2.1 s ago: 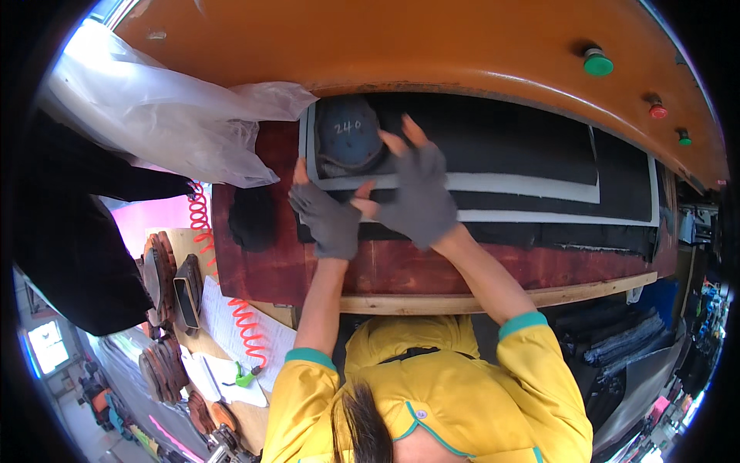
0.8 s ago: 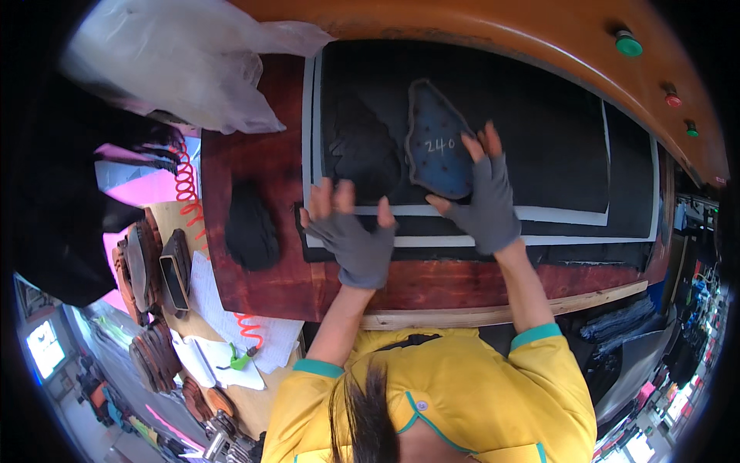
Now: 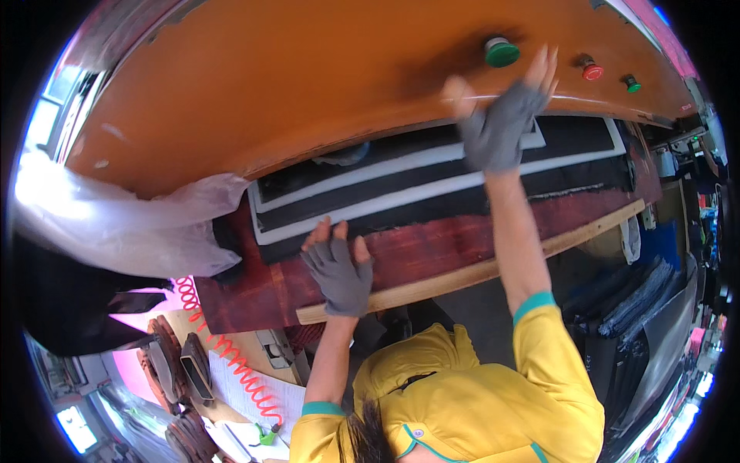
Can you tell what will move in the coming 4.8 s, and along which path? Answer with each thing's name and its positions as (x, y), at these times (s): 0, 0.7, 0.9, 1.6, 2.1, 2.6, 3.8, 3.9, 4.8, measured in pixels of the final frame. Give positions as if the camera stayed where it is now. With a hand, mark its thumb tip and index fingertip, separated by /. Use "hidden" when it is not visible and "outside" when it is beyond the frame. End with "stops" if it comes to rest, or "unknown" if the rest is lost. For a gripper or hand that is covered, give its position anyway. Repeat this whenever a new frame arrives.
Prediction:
blue metal cutting die marked 240: (345, 153) hidden hidden (345, 198) (374, 212) (430, 219) hidden hidden (404, 168)
red sliding press board with wooden handle: (434, 249) (439, 200) (428, 204) (435, 345) (435, 345) (435, 345) (450, 202) (447, 205) (460, 287)
left hand: (360, 239)/(343, 222) (398, 243)/(389, 240) (399, 239)/(389, 241) (352, 241)/(317, 214) (384, 272)/(354, 261) (407, 286)/(403, 263) (423, 233)/(409, 221) (421, 237)/(410, 230) (414, 217)/(373, 193)
right hand: (423, 96)/(531, 53) (430, 224)/(444, 227) (433, 221)/(444, 222) (348, 236)/(342, 175) (389, 248)/(382, 190) (438, 262)/(451, 209) (455, 241)/(464, 211) (457, 242)/(464, 228) (414, 218)/(431, 162)

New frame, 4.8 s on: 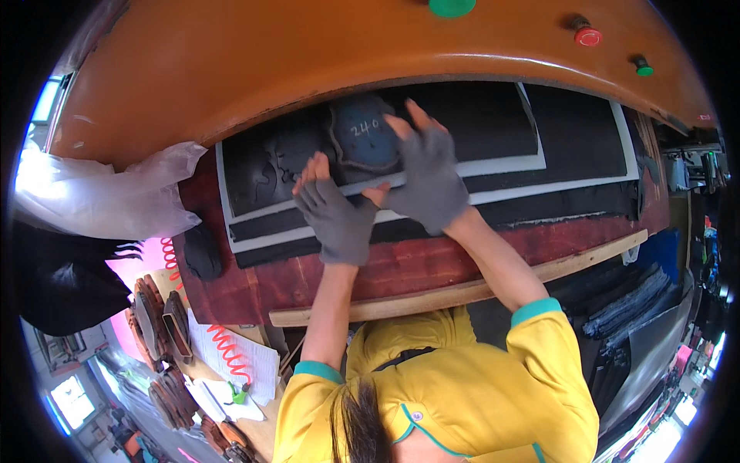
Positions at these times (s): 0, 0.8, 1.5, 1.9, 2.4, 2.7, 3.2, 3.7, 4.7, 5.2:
blue metal cutting die marked 240: (364, 131) (460, 165) (441, 129) (428, 94) (428, 94) (428, 94) (428, 94) (451, 170) (497, 143) (490, 105)
red sliding press board with wooden handle: (416, 264) (416, 264) (417, 273) (408, 205) (406, 169) (399, 173) (388, 232) (396, 318) (396, 318) (406, 205)
left hand: (377, 183)/(331, 157) (386, 246)/(373, 247) (382, 194)/(352, 173) (460, 30)/outside (412, 202)/(393, 177) (407, 195)/(398, 192) (431, 238)/(416, 228) (448, 216)/(414, 184) (459, 205)/(432, 176) (479, 23)/outside
right hand: (375, 185)/(393, 125) (453, 222)/(470, 147) (445, 176)/(475, 119) (443, 221)/(456, 196) (430, 189)/(443, 188) (429, 181)/(444, 183) (447, 230)/(462, 216) (450, 226)/(456, 149) (497, 193)/(525, 150) (472, 202)/(495, 172)

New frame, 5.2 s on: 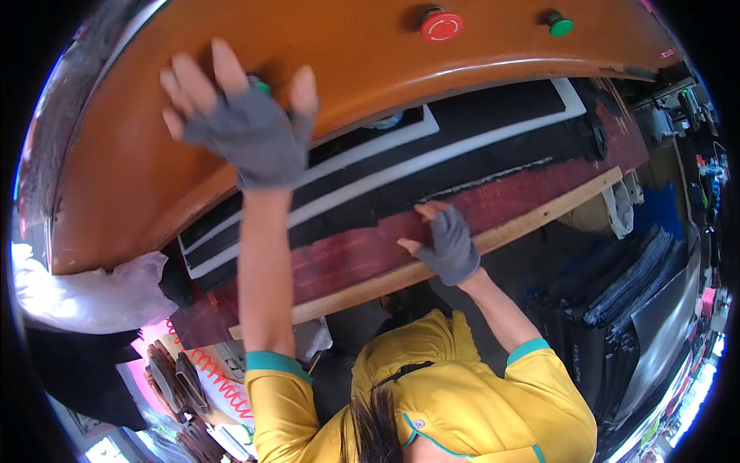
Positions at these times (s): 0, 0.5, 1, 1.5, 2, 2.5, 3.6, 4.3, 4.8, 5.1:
blue metal cutting die marked 240: (385, 120) (385, 120) (385, 120) (385, 120) (438, 197) (539, 194) (544, 201) stops
red sliding press board with wooden handle: (335, 260) (331, 231) (318, 246) (377, 354) stops
layered black material sheet: (324, 150) (324, 150) (324, 150) (324, 150) (324, 150) (324, 150) (335, 218) (347, 203) (359, 185) (357, 183)
bunch of black cut pieces: hidden hidden hidden hidden hidden hidden hidden (248, 341) (276, 327) (280, 314)
left hand: (318, 76)/(223, 44) (378, 251)/(349, 230) (377, 253)/(366, 250) (416, 237)/(372, 210) (425, 248)/(406, 230) (356, 283)/(344, 268) (234, 342)/(235, 348) (272, 363)/(274, 349) (304, 347)/(318, 337) (298, 353)/(305, 333)
right hand: (406, 239)/(419, 206) (394, 215)/(409, 213) (396, 214)/(416, 219) (430, 231)/(456, 184) (448, 254)/(441, 171) (528, 215)/(545, 164) (473, 207)/(481, 203) (269, 357)/(246, 345) (303, 351)/(282, 331) (315, 361)/(290, 328)

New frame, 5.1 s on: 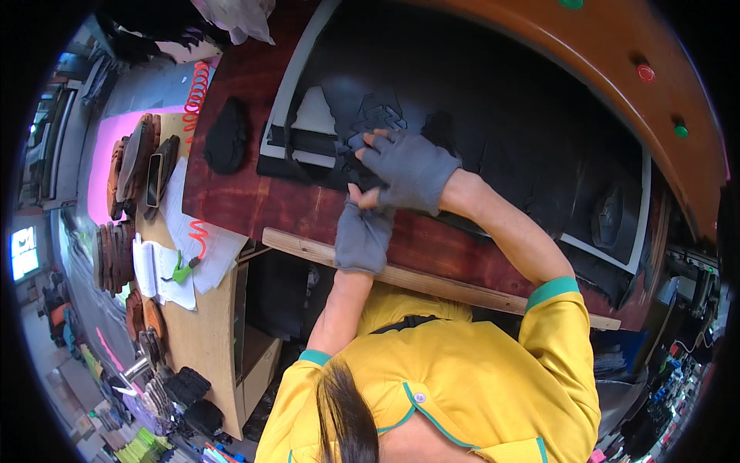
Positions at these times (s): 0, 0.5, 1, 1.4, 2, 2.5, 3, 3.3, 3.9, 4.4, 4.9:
layered black material sheet: (474, 110) (471, 107) (451, 123) (459, 111) (459, 102) (452, 101) (461, 105) (457, 102) (457, 97) (444, 92) (444, 92)
bunch of black cut pieces: (376, 127) (370, 131) (411, 81) (434, 165) (502, 184) (562, 110) (541, 201) (547, 197) (544, 197) (614, 148) (509, 139)
left hand: (343, 185)/(368, 170) (353, 178)/(367, 167) (395, 191)/(398, 186) (390, 202)/(411, 193) (465, 221)/(470, 218) (463, 217)/(467, 207) (510, 245)/(512, 236) (508, 243)/(509, 232) (514, 246)/(516, 232) (557, 261)/(541, 218) (498, 171)/(492, 145)
right hand: (366, 198)/(366, 151) (373, 194)/(366, 147) (453, 69)/(453, 74) (427, 211)/(420, 181) (501, 219)/(493, 192) (585, 132)/(577, 131) (546, 235)/(544, 213) (548, 235)/(550, 209) (549, 228)/(547, 202) (606, 181)/(615, 168) (569, 152)/(567, 121)

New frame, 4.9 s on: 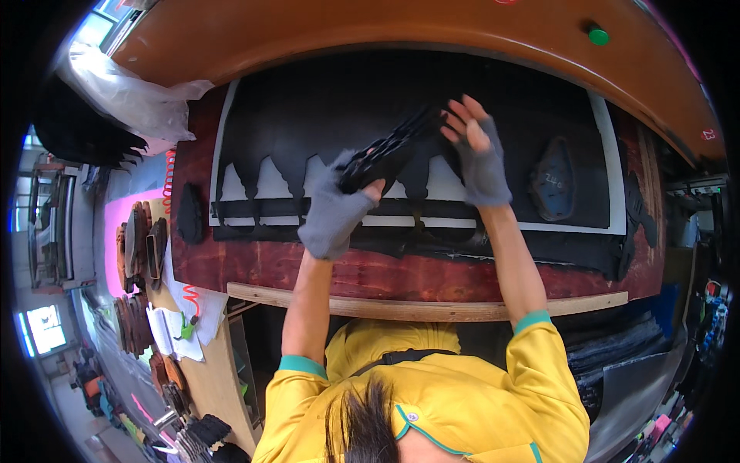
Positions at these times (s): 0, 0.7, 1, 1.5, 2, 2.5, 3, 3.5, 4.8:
blue metal cutting die marked 240: (554, 179) (554, 179) (554, 179) (554, 179) (554, 179) (554, 179) (563, 179) (363, 147) (254, 121)
layered black material sheet: (364, 116) (364, 116) (364, 116) (364, 116) (356, 133) (350, 135) (329, 138) (271, 90) (271, 90)
bunch of black cut pieces: (387, 148) (394, 182) (185, 213) (199, 212) stops
left hand: (380, 185)/(371, 162) (363, 207)/(343, 197) (188, 236)/(193, 224) (195, 225)/(195, 227) (235, 224)/(225, 220) (230, 234)/(222, 240) (229, 213)/(223, 217) (241, 214)/(232, 215) (252, 173)/(243, 141)
right hand: (445, 133)/(451, 100) (469, 119)/(455, 134) (473, 119)/(464, 133) (505, 126)/(496, 134) (512, 223)/(516, 234) (492, 239)/(501, 249) (546, 169)/(584, 165) (408, 165)/(368, 114) (265, 169)/(265, 132)

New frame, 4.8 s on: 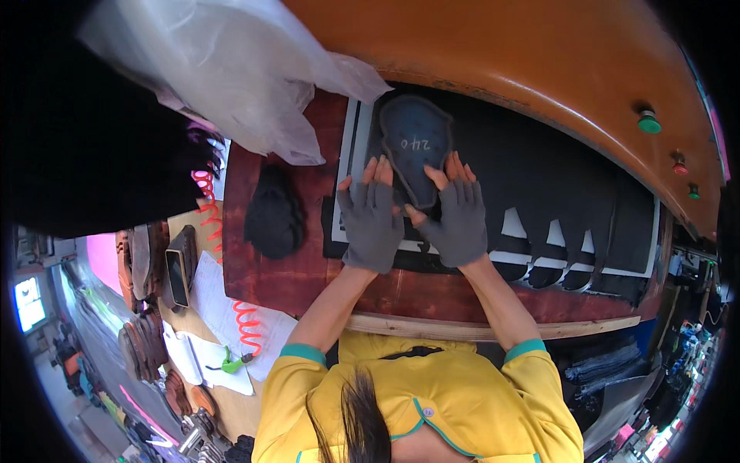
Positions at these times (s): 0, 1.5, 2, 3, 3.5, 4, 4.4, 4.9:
blue metal cutting die marked 240: (415, 144) hidden (409, 122) (478, 180) (476, 132) (475, 120) (475, 112) (474, 102)
red sliding press board with wooden handle: (457, 295) (485, 206) (476, 279) (476, 279) (483, 280) (505, 214) (506, 199) (504, 212)
left hand: (385, 206)/(387, 163) (453, 225)/(444, 226) (423, 183)/(378, 153) (442, 237)/(447, 207) (449, 181)/(451, 151) (473, 228)/(472, 209) (469, 222)/(464, 219) (470, 234)/(460, 236)
right hand: (412, 208)/(432, 165) (475, 225)/(484, 231) (425, 196)/(462, 154) (462, 227)/(507, 181) (466, 175)/(509, 145) (595, 109)/(654, 121) (491, 230)/(499, 226) (491, 234)/(499, 239)

